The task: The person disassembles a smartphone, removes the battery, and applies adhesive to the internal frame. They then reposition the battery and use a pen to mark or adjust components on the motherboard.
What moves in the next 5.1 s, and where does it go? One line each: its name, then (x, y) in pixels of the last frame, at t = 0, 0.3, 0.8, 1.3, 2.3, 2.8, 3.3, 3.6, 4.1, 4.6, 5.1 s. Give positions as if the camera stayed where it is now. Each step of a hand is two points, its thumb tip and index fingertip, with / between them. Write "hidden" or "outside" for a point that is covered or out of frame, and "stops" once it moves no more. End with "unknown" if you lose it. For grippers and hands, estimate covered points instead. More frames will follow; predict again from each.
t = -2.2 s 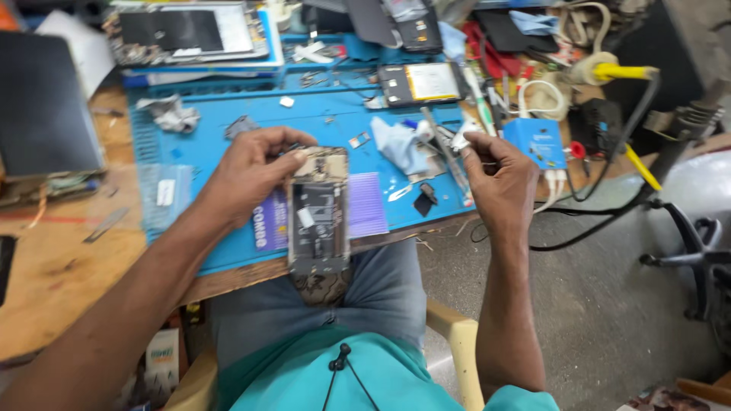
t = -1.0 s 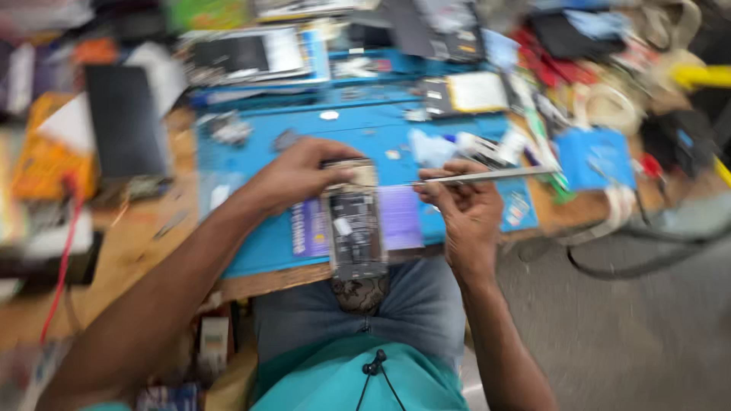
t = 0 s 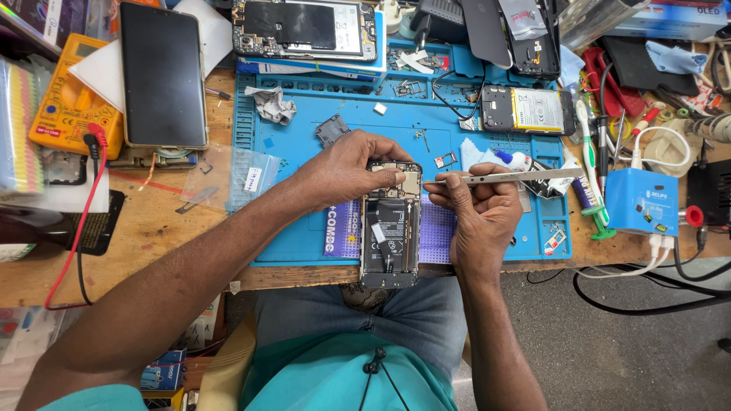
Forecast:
opened smartphone: (391, 225) (368, 205) (344, 187) (354, 176) (440, 198) (458, 197) (462, 185) (455, 174) (437, 165) (437, 144) (436, 129)
metal tweezers: (506, 177) (481, 154) (452, 133) (450, 105) (495, 125) (519, 120) (518, 110) (551, 96) (456, 162) (514, 90) (494, 81)
left hand: (407, 180)/(413, 168) (383, 159)/(389, 148) (356, 140)/(365, 131) (367, 129)/(374, 122) (455, 153)/(457, 142) (475, 151)/(479, 143) (481, 140)/(484, 132) (472, 129)/(477, 121) (450, 120)/(455, 114) (448, 98)/(455, 87) (447, 85)/(461, 65)
right hand: (455, 178)/(470, 168) (428, 156)/(444, 147) (405, 136)/(421, 127) (424, 115)/(415, 113) (474, 159)/(473, 166) (493, 156)/(493, 167) (494, 147)/(494, 155) (514, 122)/(509, 122) (456, 165)/(457, 133) (480, 118)/(476, 108) (462, 112)/(461, 108)

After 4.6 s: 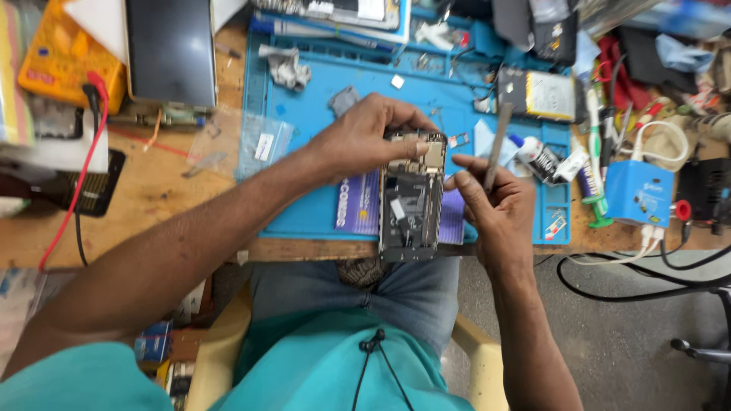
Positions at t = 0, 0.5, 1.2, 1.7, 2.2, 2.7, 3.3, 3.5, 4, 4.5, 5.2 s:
opened smartphone: (411, 198) (408, 192) (385, 203) (371, 199) (364, 204) (373, 189) (378, 176) (382, 171) (384, 162) (375, 157) (370, 149)
metal tweezers: (498, 148) (475, 143) (447, 151) (423, 147) (392, 145) (407, 119) (407, 101) (410, 92) (433, 82) (414, 81) (405, 77)
left hand: (425, 150)/(435, 136) (421, 151)/(440, 129) (395, 163)/(415, 142) (378, 155)/(392, 136) (360, 155)/(387, 135) (349, 153)/(392, 118) (362, 139)/(401, 105) (366, 131)/(404, 98) (372, 134)/(401, 94) (363, 126)/(393, 93) (362, 113)/(390, 82)
right hand: (460, 176)/(456, 161) (439, 173)/(438, 166) (412, 180)/(417, 177) (400, 179)/(403, 153) (344, 186)/(399, 124) (358, 162)/(403, 110) (362, 146)/(401, 94) (369, 142)/(402, 97) (408, 126)/(412, 94) (391, 127)/(396, 97) (388, 119)/(391, 92)

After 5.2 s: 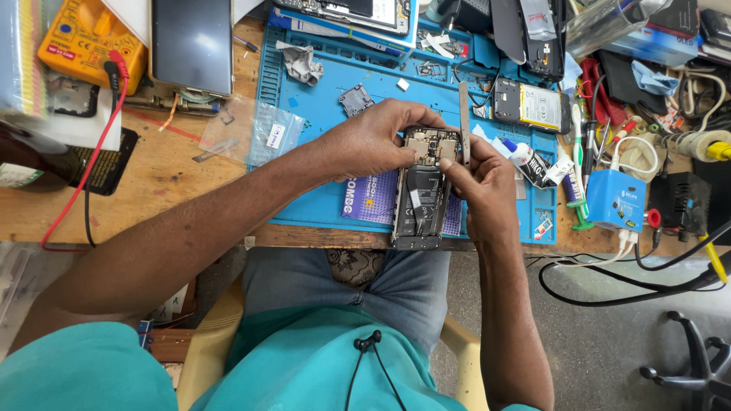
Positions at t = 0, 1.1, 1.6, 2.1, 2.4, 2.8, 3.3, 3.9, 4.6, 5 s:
opened smartphone: (424, 188) (432, 164) (412, 186) (408, 183) (404, 184) (409, 177) (414, 173) (417, 174) (424, 182) (406, 169)
metal tweezers: (465, 127) (465, 163) stops
white charging cable: (600, 261) (600, 261) (600, 261) (600, 261) (600, 261) (600, 261) (600, 261) (600, 261) (600, 261) (572, 257)
left hand: (423, 157)/(449, 130) (410, 118)/(425, 111) (390, 180)/(388, 166) (389, 179)/(384, 166) (387, 190)/(386, 176) (387, 173)/(382, 162) (389, 165)/(386, 153) (385, 178)/(393, 169) (382, 178)/(386, 167) (375, 158)/(368, 143)
right hand: (443, 162)/(445, 136) (444, 200)/(449, 164) (433, 206)/(434, 177) (433, 197)/(434, 179) (435, 202)/(437, 184) (438, 194)/(444, 169) (444, 190)/(446, 171) (458, 193)/(457, 184) (457, 207)/(488, 190) (445, 219)/(467, 193)

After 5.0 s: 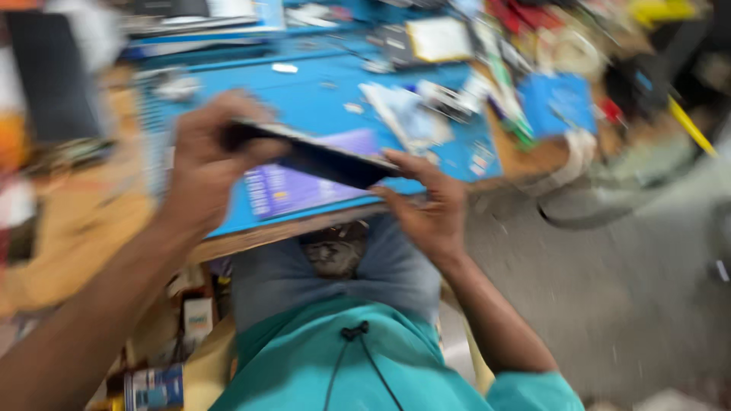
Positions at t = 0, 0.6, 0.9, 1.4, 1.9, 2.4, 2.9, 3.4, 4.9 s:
opened smartphone: (314, 156) (235, 151) (225, 159) (258, 151) (289, 153) (273, 162) (342, 223) (330, 194) (310, 191)
white charging cable: (536, 190) (527, 190) (534, 190) (486, 212) (515, 246) (509, 230) (558, 206) stops
left hand: (275, 156)/(258, 144) (198, 144)/(184, 121) (189, 145)/(179, 122) (225, 141)/(220, 130) (238, 125)/(238, 122) (217, 136)/(223, 131) (286, 240)/(312, 255) (285, 212)/(296, 214) (155, 197)/(143, 158)
right hand: (379, 191)/(391, 159) (490, 205)/(499, 190) (494, 185)/(515, 182) (442, 234)/(458, 242) (466, 314)/(468, 312) (496, 291)/(497, 285) (449, 211)/(400, 201) (403, 199)/(387, 176) (448, 158)/(453, 144)

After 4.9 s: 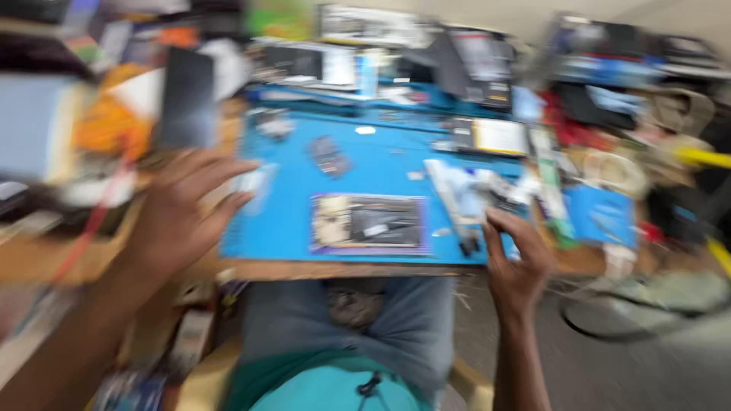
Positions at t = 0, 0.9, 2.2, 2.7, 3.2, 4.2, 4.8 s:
opened smartphone: (368, 223) (368, 223) (368, 223) (368, 223) (368, 223) (376, 221) (350, 217)
black and white glue tube: (505, 190) (406, 325) (407, 313) (465, 278) (485, 281) (502, 286) (406, 222)
small blue cap: hidden (383, 382) (358, 326) (272, 278) (181, 226) stops
left hand: (246, 200)/(250, 167) (370, 343)/(402, 311) (362, 315)/(349, 314) (272, 273)/(277, 267) (290, 274)/(288, 227) (339, 238)/(344, 207) (350, 231)/(346, 213)
right hand: (489, 230)/(497, 219) (442, 332)/(417, 300) (419, 327)/(419, 311) (452, 296)/(449, 282) (499, 300)/(491, 296) (502, 302)/(505, 292) (401, 233)/(415, 209)

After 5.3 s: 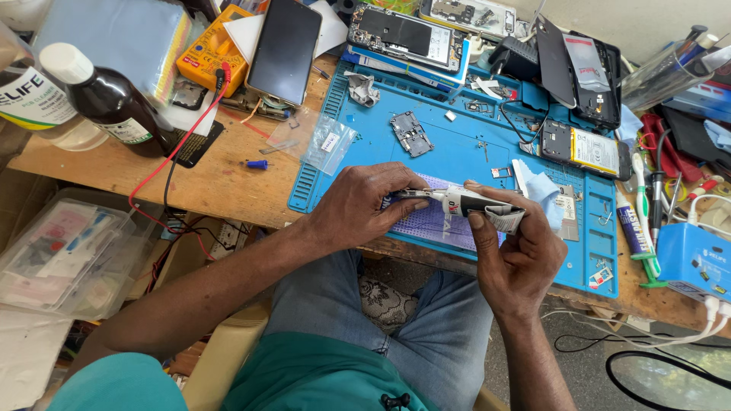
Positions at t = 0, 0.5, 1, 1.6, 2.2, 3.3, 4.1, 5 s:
opened smartphone: (420, 194) (419, 195) (421, 194) (424, 194) (428, 194) (446, 194) (452, 193) (443, 208)
black and white glue tube: (479, 207) (478, 207) (478, 204) (484, 203) (490, 202) (505, 203) (601, 226) (550, 288)
left hand: (424, 208)/(422, 190) (425, 208)/(425, 189) (424, 208)/(425, 191) (425, 208)/(425, 191) (424, 207)/(423, 193) (422, 207)/(420, 191) (422, 207)/(421, 189) (267, 163)/(265, 137)
right hand: (473, 211)/(489, 191) (473, 213)/(489, 193) (472, 210)/(487, 186) (478, 206)/(492, 187) (483, 205)/(499, 184) (498, 204)/(512, 188) (592, 233)/(610, 219) (545, 275)/(554, 257)

